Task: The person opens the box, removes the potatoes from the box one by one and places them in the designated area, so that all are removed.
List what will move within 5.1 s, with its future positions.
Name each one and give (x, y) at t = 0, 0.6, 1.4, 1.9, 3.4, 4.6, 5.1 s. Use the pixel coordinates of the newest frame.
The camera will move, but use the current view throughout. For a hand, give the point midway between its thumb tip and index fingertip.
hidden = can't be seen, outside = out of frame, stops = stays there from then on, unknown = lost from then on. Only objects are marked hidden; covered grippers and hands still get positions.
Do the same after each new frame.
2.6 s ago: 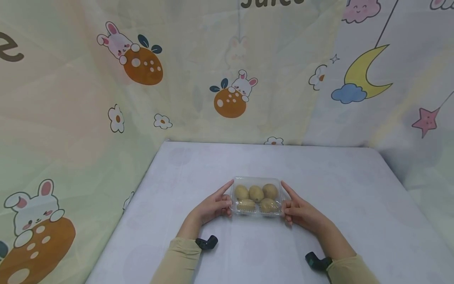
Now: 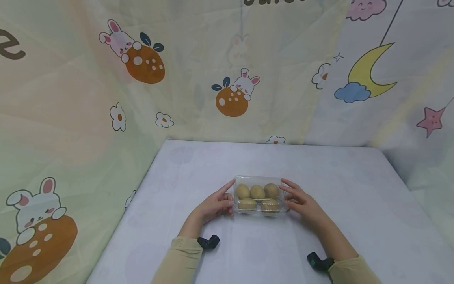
clear plastic clamshell box: (259, 196) (259, 196) (258, 195) (258, 191) stops
right hand: (284, 195) (285, 193) (284, 182) (284, 173) (285, 156) (281, 163) (281, 167)

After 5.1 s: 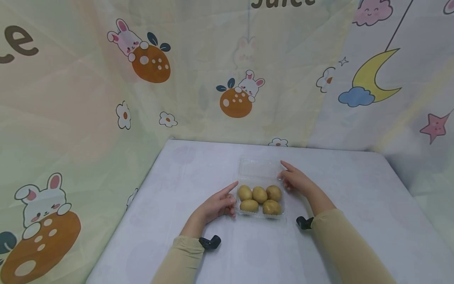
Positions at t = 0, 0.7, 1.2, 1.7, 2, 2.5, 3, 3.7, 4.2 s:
right hand: (284, 169) (284, 170) (287, 163) (277, 173) (274, 182) (266, 188) (260, 194) stops

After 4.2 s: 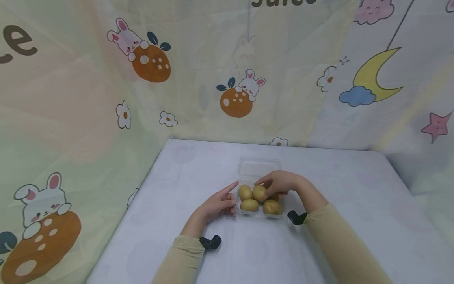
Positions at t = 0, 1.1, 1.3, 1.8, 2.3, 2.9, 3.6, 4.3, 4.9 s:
pale yellow potato: (260, 193) (270, 181) (273, 180) (287, 179) (296, 185) (297, 188) stops
right hand: (260, 193) (273, 181) (276, 179) (290, 179) (300, 183) (301, 187) stops

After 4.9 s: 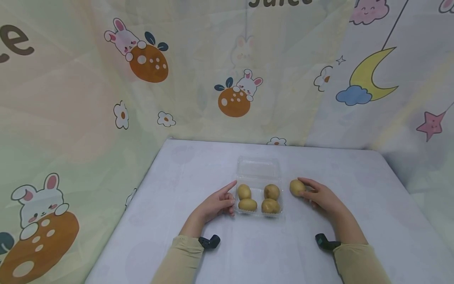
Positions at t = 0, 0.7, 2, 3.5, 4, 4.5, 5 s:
brownish potato: (271, 192) (271, 192) (270, 192) (263, 192) (259, 193) stops
right hand: (300, 187) (302, 185) (276, 185) (267, 189) (262, 192) stops

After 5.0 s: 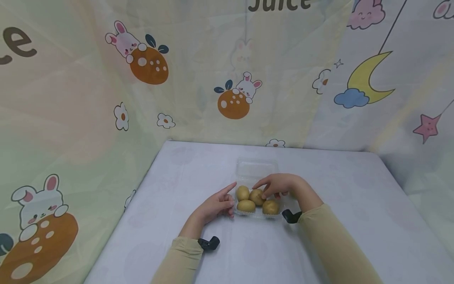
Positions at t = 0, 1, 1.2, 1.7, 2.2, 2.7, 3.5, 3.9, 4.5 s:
brownish potato: (258, 197) (257, 198) (257, 198) (257, 197) (258, 195) (260, 190) (271, 187) (278, 185) (297, 186)
right hand: (259, 195) (258, 197) (257, 197) (257, 197) (258, 195) (260, 190) (272, 186) (280, 185) (300, 183)

